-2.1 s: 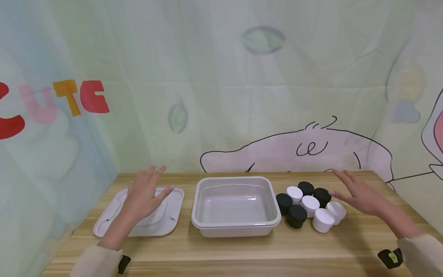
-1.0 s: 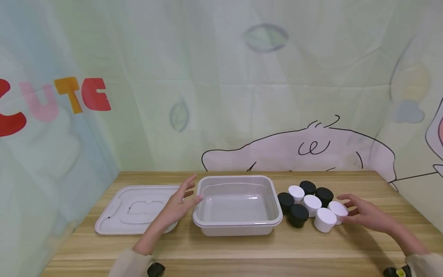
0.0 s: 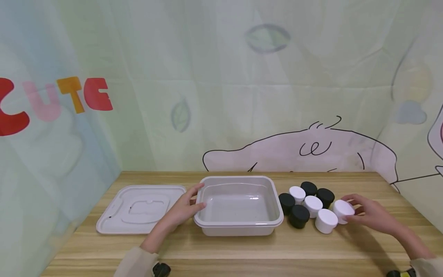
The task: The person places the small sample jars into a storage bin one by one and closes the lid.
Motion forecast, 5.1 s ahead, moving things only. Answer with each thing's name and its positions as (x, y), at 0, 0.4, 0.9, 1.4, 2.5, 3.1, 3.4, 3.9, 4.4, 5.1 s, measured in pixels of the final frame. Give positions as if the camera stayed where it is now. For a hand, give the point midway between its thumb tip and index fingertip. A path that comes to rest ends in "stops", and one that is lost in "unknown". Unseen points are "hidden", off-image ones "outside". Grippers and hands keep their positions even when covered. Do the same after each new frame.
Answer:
small white jar: (343, 212) (346, 201) (325, 191) (298, 185) (258, 203) (257, 212) (258, 214) stops
right hand: (332, 209) (335, 198) (314, 188) (288, 182) (249, 201) (249, 211) (251, 212) (255, 205) (284, 194) (312, 206)

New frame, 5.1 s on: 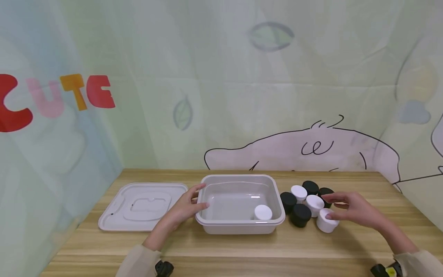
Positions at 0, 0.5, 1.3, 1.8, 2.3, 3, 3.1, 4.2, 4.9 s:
small white jar: (327, 221) (327, 220) (331, 216) (324, 203) (302, 194) (264, 190) (257, 192) (244, 210) (245, 212)
right hand: (314, 205) (318, 215) (322, 211) (314, 198) (292, 190) (254, 188) (248, 190) (235, 208) (247, 198)

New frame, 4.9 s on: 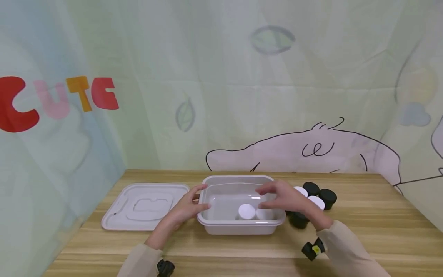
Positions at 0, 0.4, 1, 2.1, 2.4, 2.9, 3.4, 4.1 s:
small black jar: (299, 219) (299, 219) (299, 219) (302, 213) (304, 206) (291, 192) (265, 190) (236, 196)
right hand: (249, 198) (282, 195) (292, 208) (291, 206) (294, 200) (280, 187) (254, 184) (226, 190)

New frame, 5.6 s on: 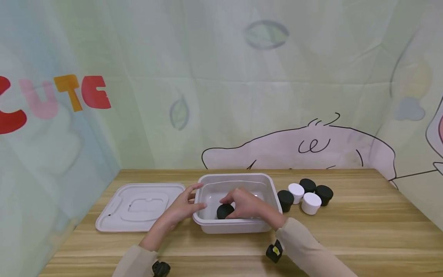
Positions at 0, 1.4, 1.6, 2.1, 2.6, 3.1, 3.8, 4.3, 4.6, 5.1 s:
small white jar: (311, 203) (311, 203) (311, 203) (311, 203) (310, 202) (314, 198) (292, 182) (252, 184) (231, 189) (213, 197)
right hand: (215, 209) (287, 183) (294, 187) (299, 195) (300, 198) (303, 193) (281, 177) (242, 180) (221, 184) (203, 193)

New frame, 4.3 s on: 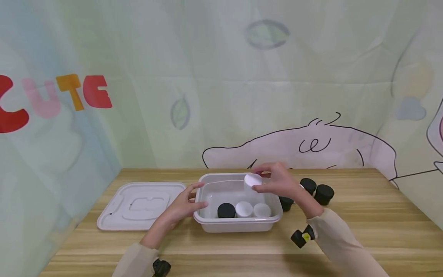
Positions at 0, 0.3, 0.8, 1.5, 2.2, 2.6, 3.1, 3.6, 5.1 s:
small white jar: (253, 183) (231, 188) (214, 196) (208, 211) stops
small black jar: (324, 195) (324, 195) (324, 195) (324, 195) (324, 195) (324, 195) (324, 195) (324, 195) (309, 175)
right hand: (243, 180) (221, 183) (203, 192) (198, 208) (219, 189) (255, 174) (295, 172) (311, 184) (303, 170)

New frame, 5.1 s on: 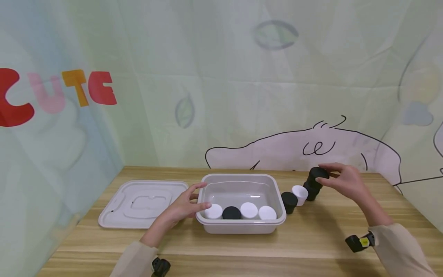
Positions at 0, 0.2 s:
small black jar: (318, 178) (306, 176)
right hand: (308, 172) (297, 170)

